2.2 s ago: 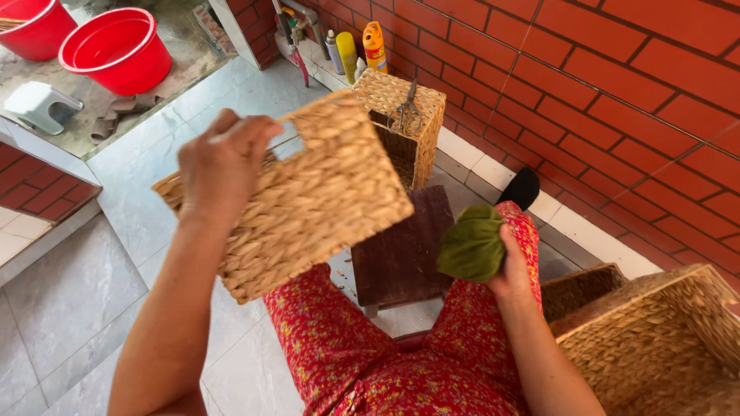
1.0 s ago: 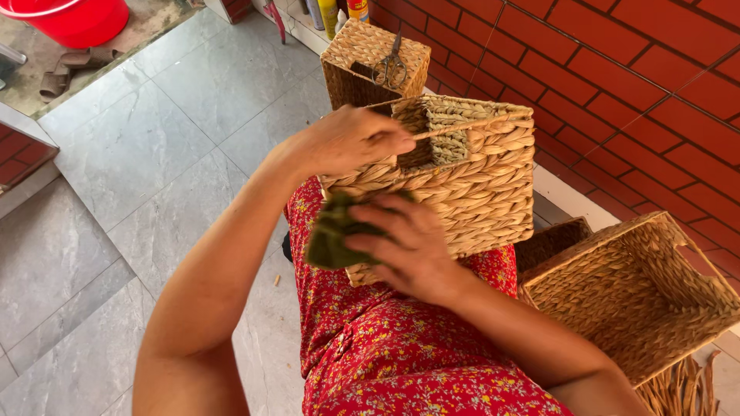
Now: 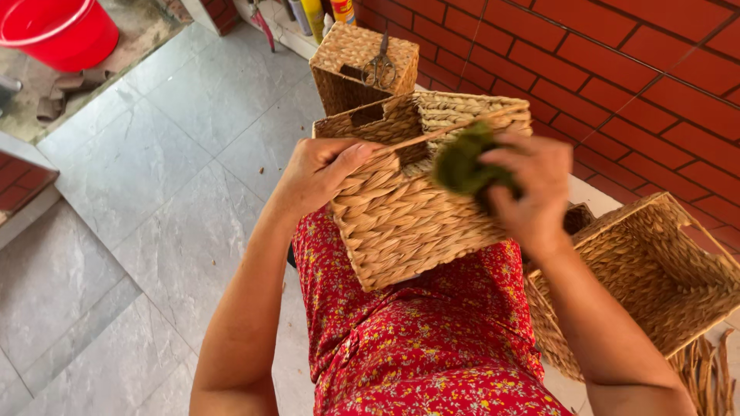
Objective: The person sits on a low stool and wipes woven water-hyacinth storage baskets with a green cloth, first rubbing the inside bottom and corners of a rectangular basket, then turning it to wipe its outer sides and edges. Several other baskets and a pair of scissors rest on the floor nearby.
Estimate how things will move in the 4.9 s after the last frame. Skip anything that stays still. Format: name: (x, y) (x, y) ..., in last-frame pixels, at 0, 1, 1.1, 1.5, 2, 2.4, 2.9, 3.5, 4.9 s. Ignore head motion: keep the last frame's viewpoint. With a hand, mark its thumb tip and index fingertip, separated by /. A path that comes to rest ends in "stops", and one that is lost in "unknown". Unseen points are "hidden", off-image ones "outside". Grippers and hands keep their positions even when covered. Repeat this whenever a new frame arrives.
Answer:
green cloth: (472, 164) (523, 139) (511, 144) (330, 256) (503, 221) (355, 281) (509, 216) (366, 254) (456, 247)
left hand: (365, 150)/(375, 154) (370, 149)/(368, 158) (368, 149)/(366, 156) (362, 157)/(359, 165) (379, 168)/(380, 165) (364, 163)/(363, 164) (378, 161)/(379, 161) (369, 157)/(369, 156) (413, 232)/(427, 233)
right hand: (498, 180)/(487, 156) (527, 161)/(533, 135) (516, 171)/(522, 151) (331, 287)/(306, 275) (510, 232)/(507, 211) (357, 307)/(335, 302) (516, 224)/(510, 196) (378, 277)/(348, 258) (502, 224)/(493, 198)

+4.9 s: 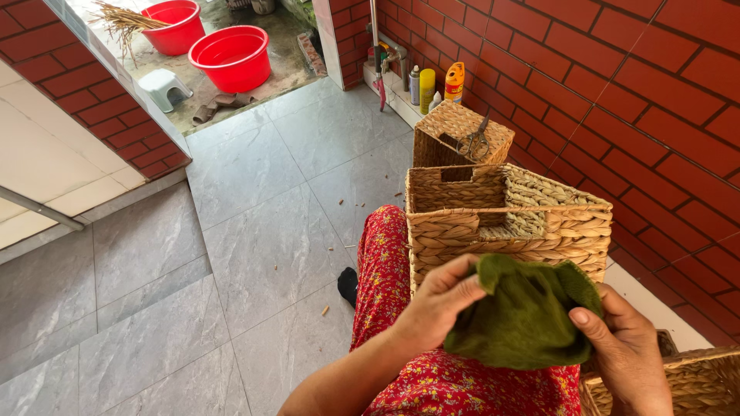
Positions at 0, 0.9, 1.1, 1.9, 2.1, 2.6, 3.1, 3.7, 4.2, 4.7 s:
green cloth: (523, 312) (507, 285) (499, 299) (537, 325) (543, 330) (512, 294) (513, 278) (482, 308) (522, 361) (485, 319)
left hand: (487, 280)/(499, 286) (465, 261)/(447, 195) (454, 259)/(440, 201) (443, 310)/(435, 288) (435, 298)/(418, 293) (425, 318)/(434, 239) (431, 313)/(441, 253) (401, 311)/(433, 303) (422, 370)/(428, 342) (471, 350)/(488, 324)
right hand: (575, 307)/(570, 280) (546, 352)/(532, 338) (599, 345)/(580, 329) (631, 330)/(615, 316) (649, 302)/(626, 307) (566, 310)/(559, 263) (604, 301)/(606, 241) (558, 373)/(542, 316) (586, 354)/(569, 330) (526, 334)/(498, 308)

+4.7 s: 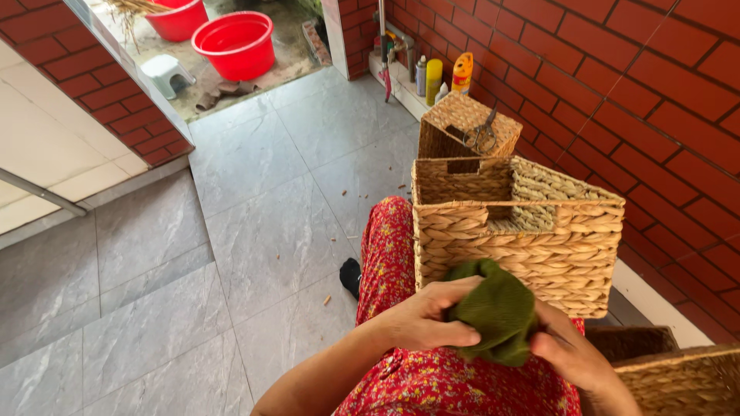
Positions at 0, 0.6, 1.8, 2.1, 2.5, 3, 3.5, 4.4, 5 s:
rectangular woven basket with handle cutouts: (516, 233) (516, 233) (525, 239) (531, 235) (522, 238) (525, 243) (520, 239) (512, 238) (494, 241)
green cloth: (491, 310) (625, 273) (494, 285) (444, 295) (581, 301) (481, 308) (442, 300) (431, 272) (605, 234)
left hand: (478, 340)/(495, 314) (419, 201)/(426, 183) (417, 204)/(424, 220) (415, 209)/(417, 225) (420, 204)/(423, 226) (411, 211)/(393, 228) (409, 213)/(399, 227) (412, 212)/(398, 228) (431, 214)/(411, 227)
right hand: (533, 325)/(504, 299) (568, 307)/(613, 275) (451, 319)/(470, 293) (429, 341)/(430, 322) (555, 328)/(570, 315) (469, 339)/(464, 326) (412, 341)/(415, 320) (395, 314)/(393, 297) (575, 252)/(595, 250)

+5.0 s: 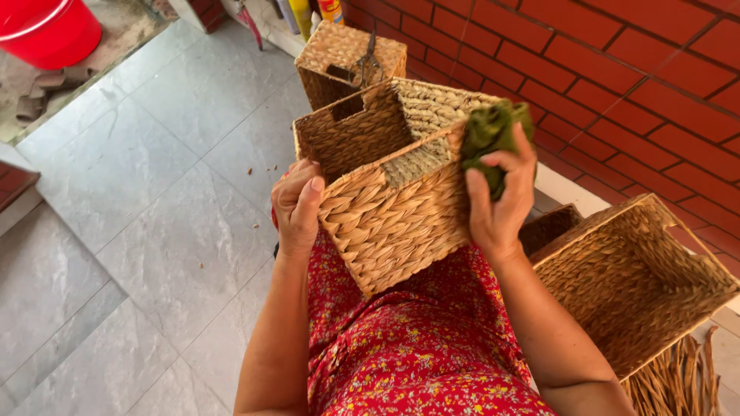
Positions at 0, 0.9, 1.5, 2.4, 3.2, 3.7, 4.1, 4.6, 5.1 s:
rectangular woven basket with handle cutouts: (395, 183) (416, 174) (416, 171) (402, 178) (402, 170) (402, 170) (392, 168) (367, 175) (376, 241)
green cloth: (495, 141) (517, 164) (403, 230) (410, 254) (509, 199) (501, 200) (490, 201) (431, 233) (509, 156)
left hand: (320, 176)/(307, 196) (336, 178)/(333, 197) (330, 185)/(322, 207) (327, 212)/(316, 226) (580, 382)/(588, 341) unknown
right hand: (473, 168)/(490, 160) (503, 190)/(519, 180) (401, 273)/(403, 264) (404, 292)/(406, 289) (497, 209)/(514, 208) (490, 213)/(505, 213) (472, 214)/(488, 213) (421, 262)/(432, 257) (517, 144)/(525, 134)

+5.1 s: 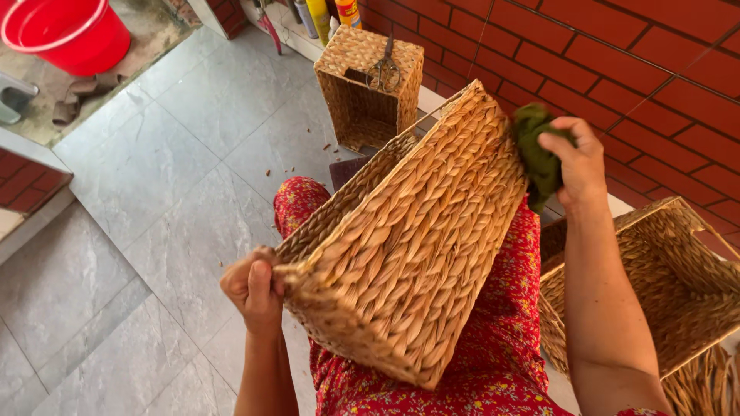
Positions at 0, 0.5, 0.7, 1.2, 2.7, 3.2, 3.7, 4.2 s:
rectangular woven basket with handle cutouts: (399, 237) (422, 201) (415, 200) (415, 211) (414, 201) (402, 204) stops
green cloth: (538, 150) (581, 184) (572, 196) (566, 227) (344, 197) (437, 188) (367, 234) (447, 219)
left hand: (261, 260)/(280, 271) (251, 187)/(275, 206) (250, 157)/(275, 182) (274, 176)/(300, 179) (273, 163)/(296, 172) stops
right hand: (546, 138)/(555, 127) (600, 150)/(595, 140) (597, 177)/(596, 169) (585, 203)/(591, 198) (349, 239)/(335, 216) (431, 226)/(424, 213) (377, 289)/(357, 262) (423, 255)/(421, 236)

